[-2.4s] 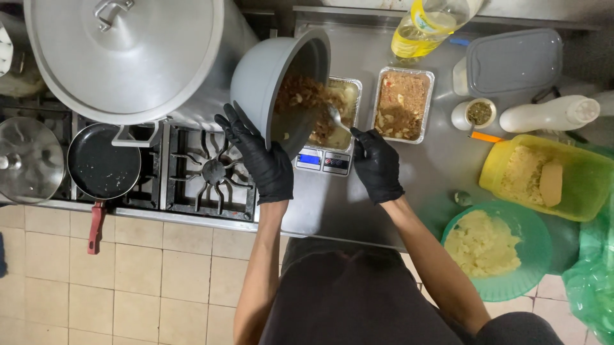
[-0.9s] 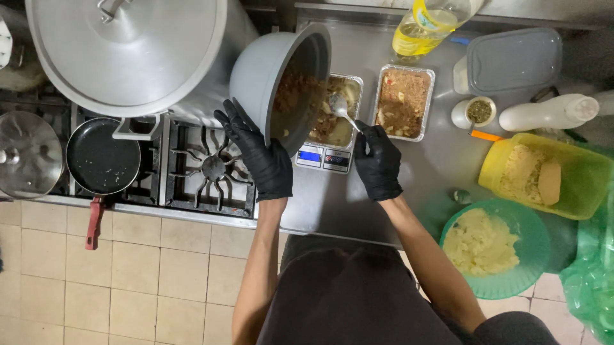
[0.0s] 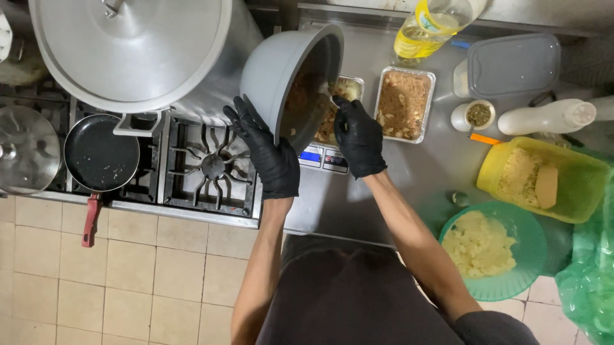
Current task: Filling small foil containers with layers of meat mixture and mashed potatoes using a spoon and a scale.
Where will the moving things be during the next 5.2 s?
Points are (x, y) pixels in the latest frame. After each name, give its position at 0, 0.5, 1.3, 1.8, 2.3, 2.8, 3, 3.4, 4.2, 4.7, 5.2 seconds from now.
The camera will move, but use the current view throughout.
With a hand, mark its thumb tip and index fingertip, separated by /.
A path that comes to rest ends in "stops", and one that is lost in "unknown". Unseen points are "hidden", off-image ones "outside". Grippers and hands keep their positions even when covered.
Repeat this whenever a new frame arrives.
gray plastic bowl: (292, 90) (290, 90) (299, 90) (295, 88) (291, 85) (293, 83) (294, 84) (292, 84) (408, 79) (423, 84) (436, 90)
metal spoon: (331, 97) (345, 102) (344, 112) (323, 109) (346, 107) (313, 137) (315, 129) (341, 116) (399, 107) (427, 115) (453, 79)
left hand: (274, 141)/(239, 114) (276, 138)/(238, 99) (279, 142)/(239, 96) (274, 137)/(237, 95) (274, 140)/(236, 93) (273, 139)/(236, 92) (278, 132)/(235, 93) (275, 140)/(236, 93) (385, 118)/(371, 67) (383, 120)/(396, 63) (390, 121)/(413, 58)
right hand: (341, 117)/(336, 99) (356, 120)/(351, 103) (364, 125)/(352, 114) (341, 115)/(332, 107) (370, 118)/(359, 110) (327, 150)/(318, 137) (332, 147)/(325, 133) (355, 142)/(349, 125) (405, 134)/(403, 111) (425, 139)/(428, 119) (454, 93)/(458, 79)

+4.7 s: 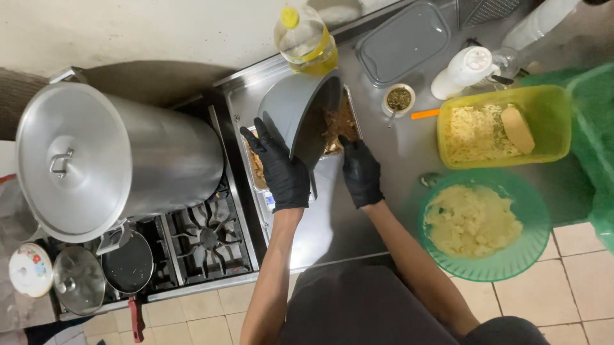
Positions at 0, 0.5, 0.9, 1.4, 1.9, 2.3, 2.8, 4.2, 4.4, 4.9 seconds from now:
gray plastic bowl: (300, 117) (308, 119) (310, 117) (313, 128) (311, 113) (306, 114) (312, 115) (305, 111) (299, 112) (298, 111)
metal spoon: (337, 132) (324, 100) (332, 85) (347, 135) (347, 136) (344, 133) (356, 129) (330, 87) (304, 94) (327, 107)
left hand: (289, 159)/(256, 118) (283, 162)/(260, 111) (284, 161)/(267, 113) (298, 171)/(276, 122) (300, 165)/(267, 118) (295, 166)/(271, 119) (302, 170)/(263, 130) (279, 162)/(246, 120) (276, 163)/(244, 119) (274, 162)/(242, 118)
right hand: (349, 152)/(338, 136) (334, 110)/(328, 98) (345, 99)/(337, 85) (359, 155)/(350, 139) (360, 162)/(352, 148) (362, 158)/(354, 142) (362, 154)/(356, 144) (339, 83)/(337, 83) (321, 90)/(314, 81) (341, 109)/(342, 109)

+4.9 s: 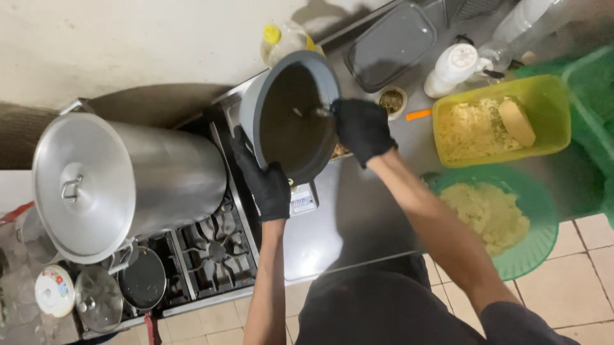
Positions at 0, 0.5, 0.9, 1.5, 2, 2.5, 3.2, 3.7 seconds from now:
gray plastic bowl: (291, 118) (285, 117) (284, 119) (284, 123) (271, 127) (248, 131) (292, 268) (263, 282)
metal spoon: (319, 112) (322, 135) (311, 143) (329, 141) (331, 138) (348, 138) (362, 149) (347, 174)
left hand: (271, 169)/(237, 128) (278, 174)/(241, 131) (279, 162)/(242, 124) (277, 174)/(240, 127) (275, 166)/(226, 138) (249, 178)/(232, 167) (280, 305)/(285, 290) (246, 326)/(252, 307)
right hand: (333, 113)/(335, 113) (332, 154)/(326, 142) (323, 153)/(317, 142) (344, 156)/(338, 144) (348, 154)/(345, 145) (361, 150)/(354, 148) (380, 170)/(375, 164) (360, 199)/(357, 193)

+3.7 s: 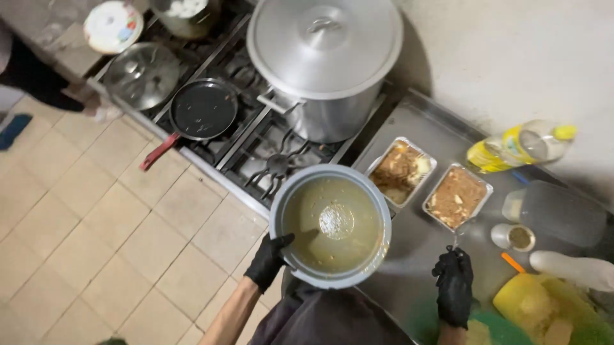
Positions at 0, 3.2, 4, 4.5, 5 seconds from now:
gray plastic bowl: (330, 226) (134, 68) (195, 84) stops
metal spoon: (458, 236) (424, 237) (436, 170) (395, 235) (360, 234)
foil container with meat filling: (399, 172) (399, 172) (405, 163) (364, 230) (354, 237)
left hand: (290, 238)/(292, 228) (122, 107)/(130, 111) (388, 149)/(385, 150) (345, 217)/(346, 215) (333, 226)/(335, 220)
right hand: (447, 258)/(444, 251) (407, 273)/(409, 266) (422, 183)/(432, 180) (386, 244)/(393, 244) (366, 250)/(367, 247)

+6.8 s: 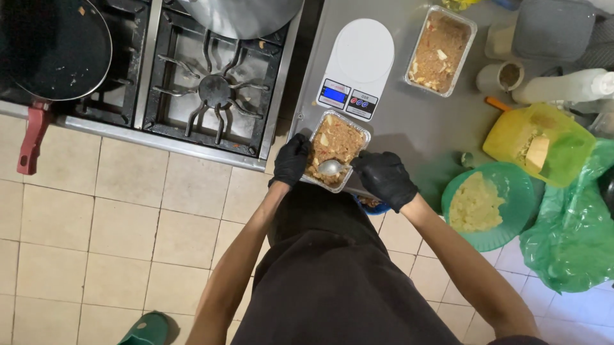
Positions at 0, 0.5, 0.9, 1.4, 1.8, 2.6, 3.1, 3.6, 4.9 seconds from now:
metal spoon: (339, 167) (330, 173) (340, 159) (337, 136) (344, 137) (358, 160) (361, 162) (381, 112) (441, 126)
foil container with meat filling: (335, 150) (335, 147) (333, 151) (333, 150) (333, 154) (334, 154) (332, 152) (364, 114) (381, 69)
foil container with meat filling: (440, 52) (440, 52) (440, 52) (440, 52) (440, 52) (440, 52) (440, 52) (440, 52) (415, 124)
left hand: (307, 145)/(306, 143) (307, 151)/(307, 149) (307, 154)/(306, 148) (308, 153)/(307, 150) (307, 150)/(302, 144) (309, 153)/(307, 151) (307, 150)/(305, 148) (334, 106)/(334, 106) (383, 143)/(382, 140)
right hand: (361, 169)/(356, 165) (348, 184)/(347, 181) (359, 174)/(354, 166) (351, 152)/(353, 152) (358, 152)/(359, 152) (370, 179)/(369, 171) (373, 177)/(373, 174) (386, 130)/(387, 130) (453, 141)/(450, 134)

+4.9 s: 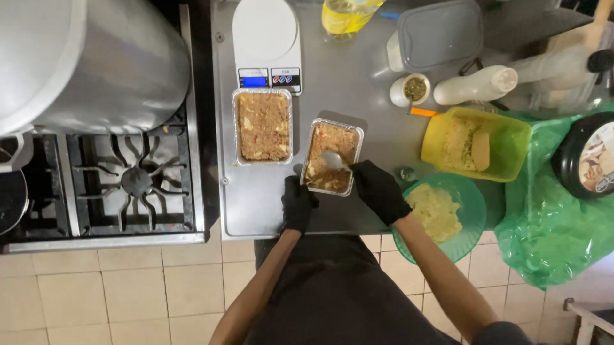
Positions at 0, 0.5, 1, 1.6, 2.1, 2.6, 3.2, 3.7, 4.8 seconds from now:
metal spoon: (341, 164) (331, 181) (342, 154) (327, 194) (337, 201) (440, 218) (400, 207) (391, 198) (435, 216)
foil container with meat filling: (332, 157) (330, 167) (331, 168) (328, 167) (323, 169) (323, 158) stops
left hand: (303, 185)/(302, 181) (301, 194)/(300, 192) (302, 197)/(301, 195) (299, 194)/(296, 192) (301, 198)/(299, 183) (372, 232)/(358, 201) (391, 230)/(385, 200) (326, 220)/(324, 203) (384, 191)/(398, 188)
right hand: (356, 176)/(351, 169) (355, 190)/(343, 180) (357, 167)/(356, 163) (345, 203)/(338, 196) (347, 217)/(348, 213) (443, 237)/(445, 233) (402, 226)/(401, 225) (392, 218)/(392, 219) (435, 242)/(436, 234)

